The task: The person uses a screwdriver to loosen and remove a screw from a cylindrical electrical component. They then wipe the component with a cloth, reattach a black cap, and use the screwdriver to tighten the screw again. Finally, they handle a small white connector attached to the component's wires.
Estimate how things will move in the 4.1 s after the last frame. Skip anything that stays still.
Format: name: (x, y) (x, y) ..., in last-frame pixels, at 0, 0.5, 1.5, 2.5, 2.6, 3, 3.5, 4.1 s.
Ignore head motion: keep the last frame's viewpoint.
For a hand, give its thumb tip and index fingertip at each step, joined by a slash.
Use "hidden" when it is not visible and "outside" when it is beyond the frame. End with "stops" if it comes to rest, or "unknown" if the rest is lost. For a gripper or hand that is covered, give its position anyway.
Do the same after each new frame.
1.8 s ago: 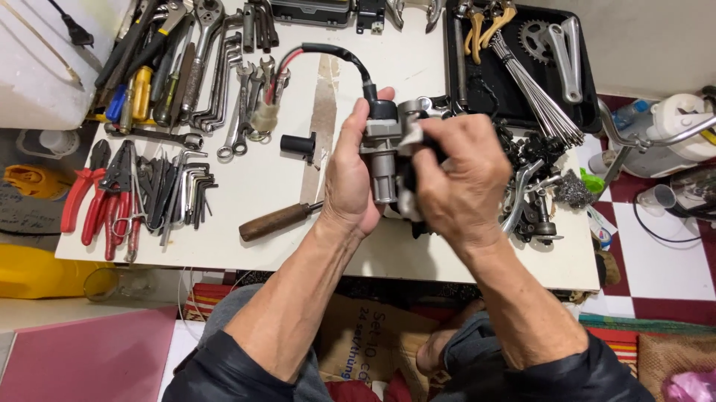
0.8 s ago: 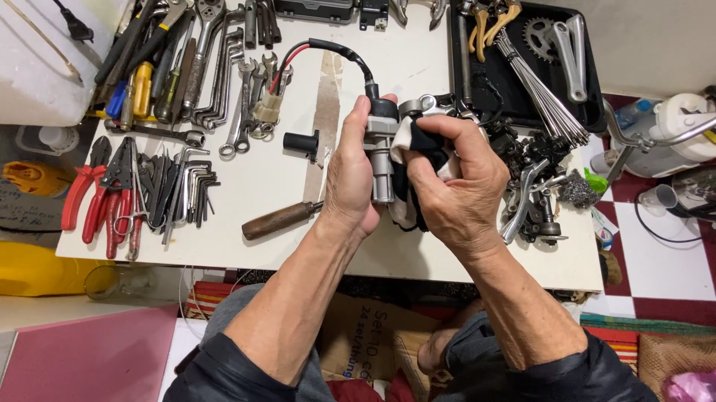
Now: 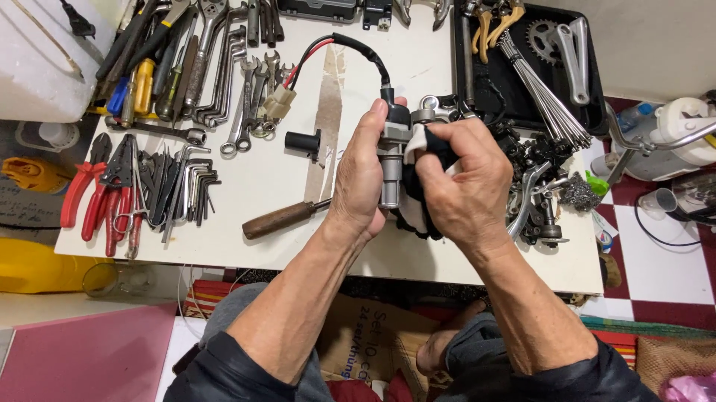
metal ignition switch with wires and white connector: (394, 140) (379, 133) (368, 131) (377, 131) (375, 129) (384, 134) (397, 141) (396, 141)
left hand: (374, 106)/(398, 100) (350, 92)/(389, 90) (341, 87)/(369, 103) (346, 89)/(387, 98) (344, 89)/(385, 97) (360, 95)/(383, 83) (384, 105)/(399, 89) (385, 103)/(400, 87)
right hand: (425, 148)/(419, 136) (415, 145)/(408, 131) (414, 137)/(414, 104) (428, 122)/(430, 117) (430, 127)/(436, 119) (399, 147)/(403, 132) (416, 130)/(423, 124) (412, 133)/(421, 128)

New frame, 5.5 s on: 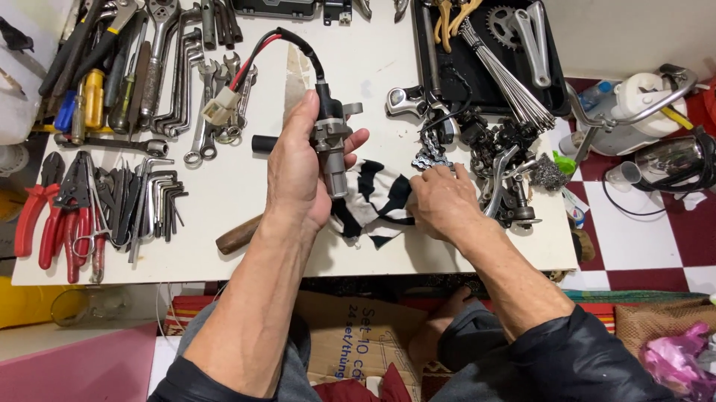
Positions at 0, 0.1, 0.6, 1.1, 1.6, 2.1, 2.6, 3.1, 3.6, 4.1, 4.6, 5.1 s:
metal ignition switch with wires and white connector: (330, 136) (329, 136) (328, 136) (316, 128) (312, 130) (339, 129) (356, 123) (360, 118) (362, 118) (351, 120) (361, 120) (351, 131)
black and white cloth: (375, 202) (375, 202) (367, 201) (376, 210) (382, 177) (374, 209) stops
left hand: (306, 96)/(330, 97) (304, 97)/(329, 98) (302, 97)/(318, 109) (286, 89)/(319, 101) (283, 92)/(310, 96) (317, 105)/(334, 80) (331, 103)/(295, 80) (315, 98)/(345, 104) (314, 102)/(344, 100) (298, 100)/(338, 97) (324, 111)/(331, 82) (309, 99)/(341, 114)
right hand: (416, 212)/(419, 194) (426, 199)/(425, 193) (389, 213)/(368, 181) (406, 209)/(386, 199) (409, 162)/(411, 154) (372, 149)/(365, 139) (362, 174)/(367, 115) (376, 162)/(362, 122) (376, 162)/(378, 109) (369, 162)/(370, 115) (372, 156)/(374, 105) (372, 147)/(366, 105)

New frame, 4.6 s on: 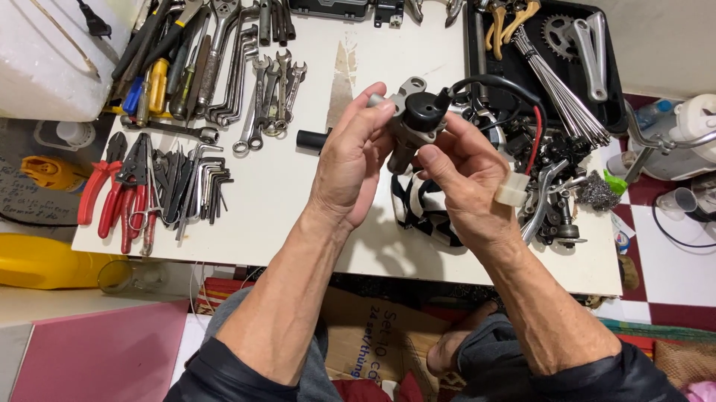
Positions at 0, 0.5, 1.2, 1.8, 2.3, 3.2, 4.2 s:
metal ignition switch with wires and white connector: (415, 123) (403, 133) (337, 92) (281, 100) (288, 95) (335, 108) (338, 115)
wooden-handled screwdriver: (292, 222) (292, 222) (292, 222) (300, 219) (317, 204) (428, 227) (440, 228)
left hand: (383, 111)/(387, 83) (370, 98)/(393, 115) (298, 87)/(332, 65) (248, 76)/(276, 87) (254, 71)/(285, 82) (315, 61)/(333, 85) (315, 62)/(342, 86)
right hand: (423, 159)/(429, 108) (423, 150)/(421, 108) (382, 169)/(383, 148) (289, 227)/(310, 207) (342, 212)/(334, 187) (456, 255)/(446, 199) (462, 255)/(450, 204)

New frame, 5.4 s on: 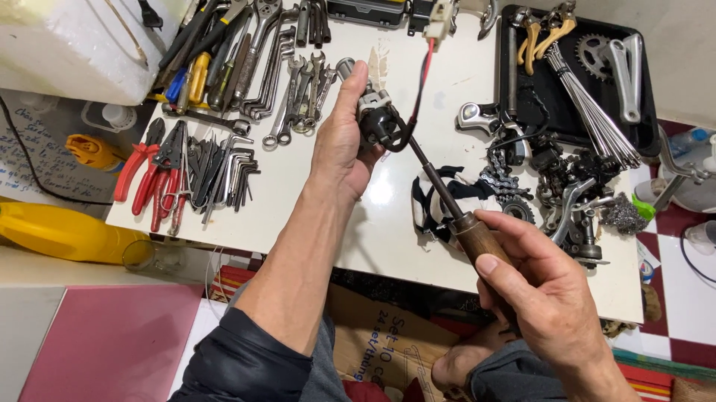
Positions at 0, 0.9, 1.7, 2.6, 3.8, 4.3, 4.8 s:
metal ignition switch with wires and white connector: (375, 112) (369, 111) (367, 124) (363, 134) (368, 133) stops
left hand: (358, 72)/(376, 86) (362, 75)/(374, 95) (371, 97)/(366, 118) (384, 124)/(379, 119) (388, 125)/(383, 119) (387, 124)/(381, 117) (363, 80)/(384, 121)
right hand: (484, 267)/(476, 214) (468, 272)/(470, 216) (468, 270)/(469, 212) (481, 272)/(478, 219) (503, 235)/(463, 232) (484, 259)/(485, 227) (501, 238)/(469, 222)

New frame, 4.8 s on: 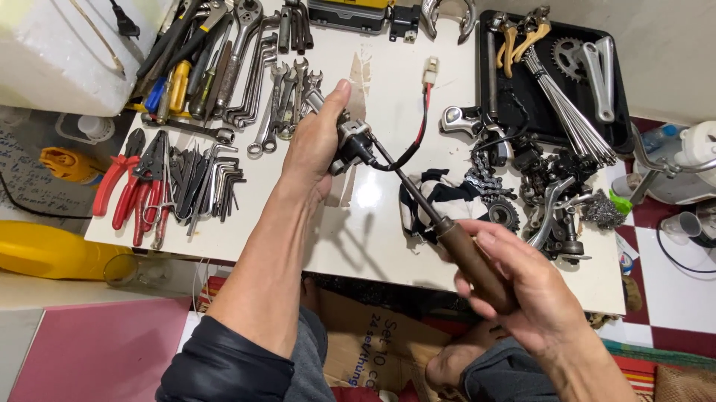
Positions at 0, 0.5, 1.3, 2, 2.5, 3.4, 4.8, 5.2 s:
metal ignition switch with wires and white connector: (350, 136) (352, 132) (353, 135) (356, 135) (357, 138) (353, 137) (336, 143) (339, 144)
wooden-handled screwdriver: (456, 241) (453, 242) (455, 240) (456, 241) (454, 248) (455, 243) (436, 231) (430, 232)
left hand: (342, 86)/(365, 125) (336, 88)/(351, 117) (337, 90)/(347, 117) (340, 92)/(349, 121) (344, 94)/(351, 121) (341, 95)/(350, 122) (338, 106)/(329, 130) (338, 109)/(331, 131)
right hand: (482, 237)/(451, 222) (474, 252)/(449, 231) (464, 262)/(456, 225) (465, 264)/(457, 231) (481, 236)/(446, 262) (470, 253)/(455, 232) (431, 248)/(426, 228) (415, 257)/(425, 223)

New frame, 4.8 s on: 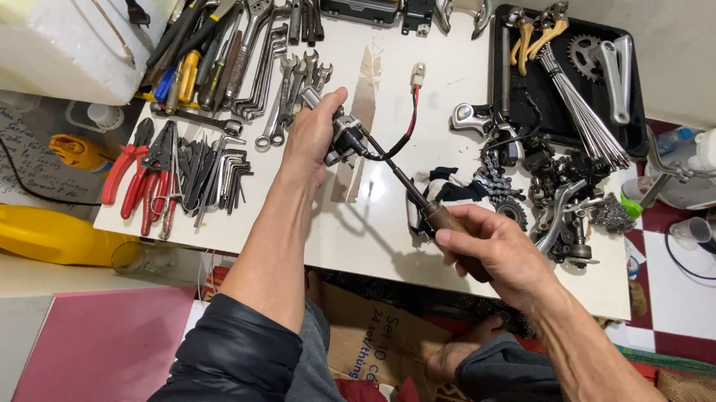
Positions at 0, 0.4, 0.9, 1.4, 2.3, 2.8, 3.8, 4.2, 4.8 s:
metal ignition switch with wires and white connector: (343, 131) (346, 132) (351, 134) (352, 132) (352, 129) (353, 133) (361, 147) (363, 147) (335, 132)
wooden-handled screwdriver: (443, 222) (437, 223) (432, 224) (442, 217) (446, 231) (451, 224) (428, 214) (405, 195) (393, 193)
left hand: (347, 92)/(337, 118) (347, 96)/(339, 119) (350, 98)/(343, 121) (391, 135)/(351, 112) (382, 133)/(340, 99) (377, 117)/(343, 107) (382, 124)/(359, 123) (383, 129)/(362, 130) (337, 97)/(327, 114)
right hand: (437, 239)/(433, 219) (421, 248)/(431, 214) (419, 238)/(420, 213) (418, 232)/(421, 200) (446, 245)/(429, 203) (438, 241)/(438, 203) (399, 177)/(405, 170) (384, 154)/(389, 157) (374, 162)/(378, 163)

